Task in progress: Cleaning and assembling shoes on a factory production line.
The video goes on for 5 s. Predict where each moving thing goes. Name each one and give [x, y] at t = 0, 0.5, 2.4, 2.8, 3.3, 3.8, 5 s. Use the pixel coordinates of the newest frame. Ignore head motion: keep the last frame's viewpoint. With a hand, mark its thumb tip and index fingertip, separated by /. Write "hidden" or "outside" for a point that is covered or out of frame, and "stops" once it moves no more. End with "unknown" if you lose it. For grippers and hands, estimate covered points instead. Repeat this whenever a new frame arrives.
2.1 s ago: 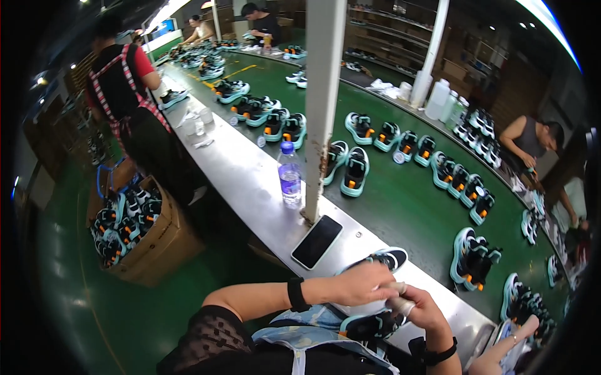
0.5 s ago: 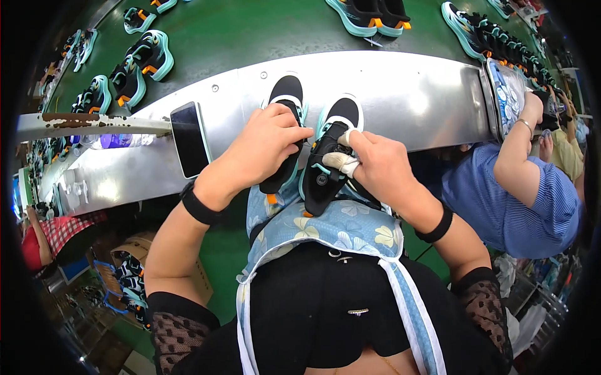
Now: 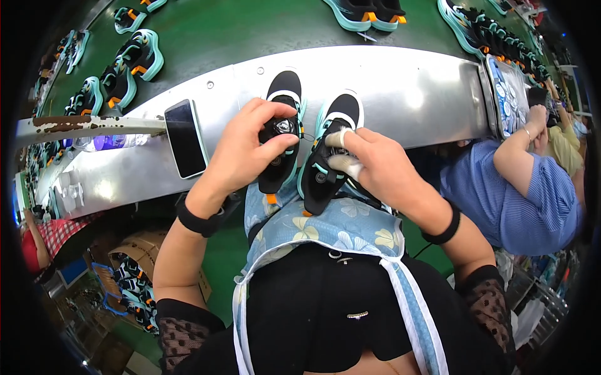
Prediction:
black and mint sneaker: [281, 131] [283, 131] [272, 146] [266, 137] [270, 141] [275, 135] [290, 131]
black and mint sneaker: [329, 155] [330, 153] [333, 150] [333, 150] [333, 150] [333, 150] [357, 156]
left hand: [290, 138]/[292, 114] [288, 135]/[296, 112] [284, 163]/[287, 141] [261, 165]/[277, 173] [269, 169]/[286, 171] [308, 202]/[305, 168] [332, 170]/[332, 162]
right hand: [331, 163]/[342, 142] [336, 161]/[341, 139] [294, 113]/[283, 88] [285, 166]/[266, 146] [293, 157]/[293, 136] [366, 154]/[349, 127] [349, 185]/[350, 161]

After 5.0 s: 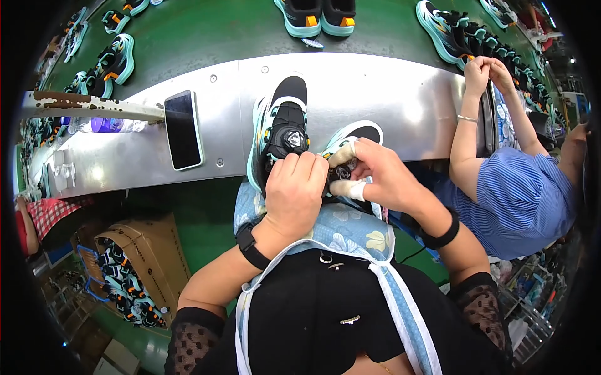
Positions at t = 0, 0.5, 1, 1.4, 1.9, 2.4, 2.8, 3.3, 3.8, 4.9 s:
black and mint sneaker: [281, 131] [281, 131] [281, 131] [270, 115] [155, 11] [158, 16] stops
black and mint sneaker: [346, 161] [345, 163] [344, 165] [334, 157] [199, 8] [192, 10] stops
black and mint sneaker: [300, 16] [300, 16] [300, 16] [300, 16] [300, 16] [280, 18] [266, 99] [266, 99] [266, 99] [286, 110]
black and mint sneaker: [338, 15] [338, 15] [338, 15] [338, 15] [338, 15] [334, 14] [328, 132] [334, 156] [342, 140] [343, 161]
left hand: [320, 174]/[320, 165] [318, 175]/[321, 164] [311, 185]/[317, 165] [296, 175]/[296, 142] [188, 36]/[183, 33] [301, 46]/[290, 40] [246, 168]/[258, 145] [303, 150]/[302, 139] [340, 169]/[336, 188] [291, 155]/[287, 145]
right hand: [335, 189]/[338, 166] [354, 186]/[364, 175] [365, 180]/[369, 173] [363, 174]/[373, 167] [354, 60]/[351, 49] [347, 43]/[353, 36] [358, 223]/[349, 209] [360, 167]/[334, 142] [355, 164]/[349, 137] [303, 110]/[289, 93]

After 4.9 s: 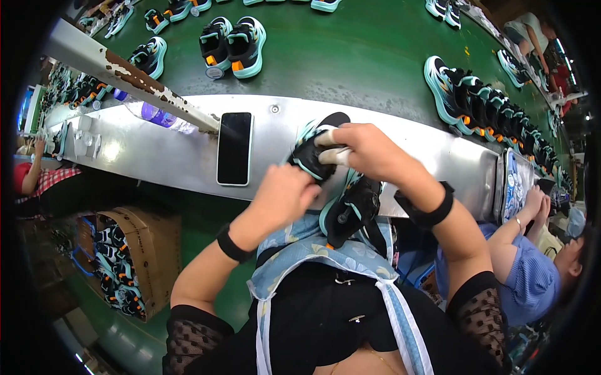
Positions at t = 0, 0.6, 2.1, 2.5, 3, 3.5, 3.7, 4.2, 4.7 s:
black and mint sneaker: [315, 155] [326, 177] [328, 180] [328, 192] [326, 189] stops
black and mint sneaker: [353, 206] [359, 199] [373, 209] [367, 209] stops
left hand: [311, 193]/[310, 184] [340, 188]/[344, 169] [329, 189]/[337, 171] [335, 212]/[350, 192] [335, 203]/[336, 175] [328, 212]/[328, 191] [316, 219]/[334, 203] [325, 222]/[323, 170] [326, 218]/[316, 175]
right hand: [330, 159]/[321, 141] [367, 220]/[371, 204] [372, 211]/[379, 189] [355, 168]/[356, 142] [350, 167]/[349, 146] [350, 171]/[343, 145] [350, 168]/[342, 144] [323, 216]/[320, 190] [362, 185]/[359, 175]

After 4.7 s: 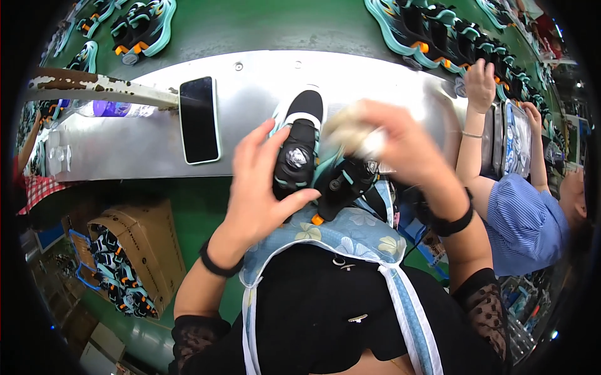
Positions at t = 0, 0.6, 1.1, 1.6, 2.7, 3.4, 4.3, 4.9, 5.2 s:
black and mint sneaker: [297, 150] [294, 148] [294, 148] [278, 120] outside stops
black and mint sneaker: [347, 180] [369, 159] [370, 161] [334, 133] outside stops
black and mint sneaker: [396, 26] [396, 26] [396, 26] [396, 26] [336, 92] [340, 98] stops
black and mint sneaker: [425, 33] [425, 33] [425, 33] [425, 33] [395, 135] [362, 158] [379, 153] [398, 167] [398, 164]
left hand: [304, 182]/[286, 133] [349, 177]/[354, 188] [343, 175]/[356, 182] [317, 194]/[316, 174] [310, 160]/[313, 144] [324, 149]/[325, 133] [330, 137]/[323, 128] [360, 158]/[354, 166] [360, 172]/[360, 179]
right hand: [341, 139]/[338, 128] [369, 188]/[361, 157] [361, 174]/[371, 157] [368, 151]/[367, 118] [368, 198]/[370, 174] [380, 172]/[351, 135] [356, 141]/[359, 111] [367, 156]/[365, 138] [371, 163]/[374, 148]

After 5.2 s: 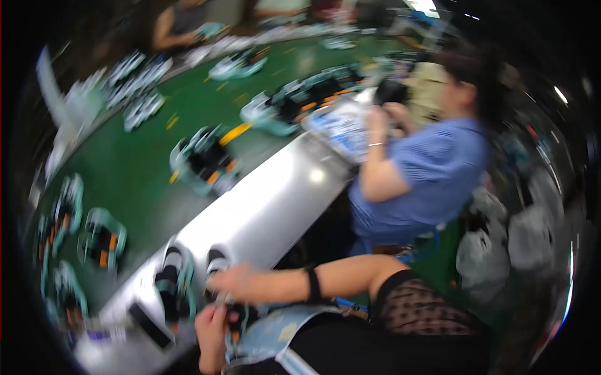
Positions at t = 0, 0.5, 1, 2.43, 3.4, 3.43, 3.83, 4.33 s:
black and mint sneaker: [175, 284] [182, 281] [190, 281] [195, 294] [205, 291] [206, 290] [211, 286] [216, 288]
black and mint sneaker: [225, 291] [208, 302] [208, 302] [244, 278] [263, 275] [263, 275] [266, 273] [260, 276]
left hand: [227, 305]/[233, 307] [176, 295]/[176, 291] [191, 289]/[188, 289] [193, 301]/[193, 291] [195, 302]/[190, 280] [197, 302]/[192, 280] [199, 300]/[200, 280] [257, 308]/[265, 302]
right hand: [227, 295]/[222, 285] [195, 274]/[167, 265] [205, 276]/[180, 269] [240, 290]/[244, 273] [252, 287]/[244, 277] [252, 287]/[244, 277] [253, 284]/[250, 272] [269, 241]/[264, 237]

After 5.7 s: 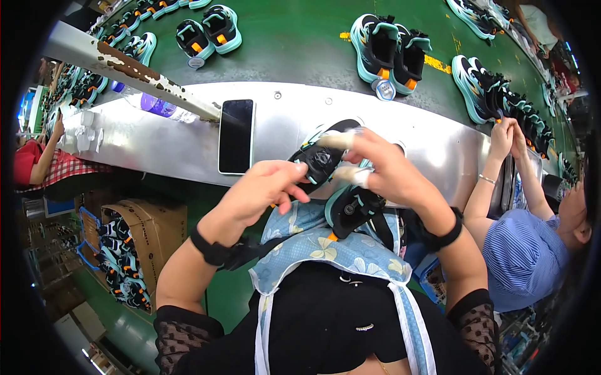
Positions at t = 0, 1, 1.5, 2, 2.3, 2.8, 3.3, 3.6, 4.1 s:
black and mint sneaker: [319, 159] [313, 159] [316, 162] [321, 166] [333, 171] [307, 169] [322, 48] [276, 24] [264, 20]
black and mint sneaker: [359, 202] [359, 202] [359, 202] [359, 202] [359, 202] [358, 141] [343, 8] [312, 6] [298, 3]
black and mint sneaker: [373, 49] [373, 49] [373, 49] [373, 49] [373, 49] [373, 49] [373, 49] [373, 49] [354, 67]
black and mint sneaker: [409, 60] [409, 60] [409, 60] [409, 60] [409, 60] [409, 60] [409, 60] [394, 56] [412, 92]
left hand: [302, 163]/[309, 182] [309, 181]/[324, 189] [309, 181]/[325, 191] [316, 183]/[330, 193] [327, 212]/[321, 197] [300, 140]/[300, 134] [357, 48]/[340, 42] [293, 48]/[297, 37] [387, 94]/[382, 78]
right hand: [344, 168]/[329, 146] [329, 176]/[327, 155] [328, 184]/[317, 159] [338, 182]/[332, 160] [375, 167]/[373, 153] [430, 182]/[422, 172] [403, 98]/[406, 70] [399, 95]/[399, 69] [428, 112]/[425, 102]

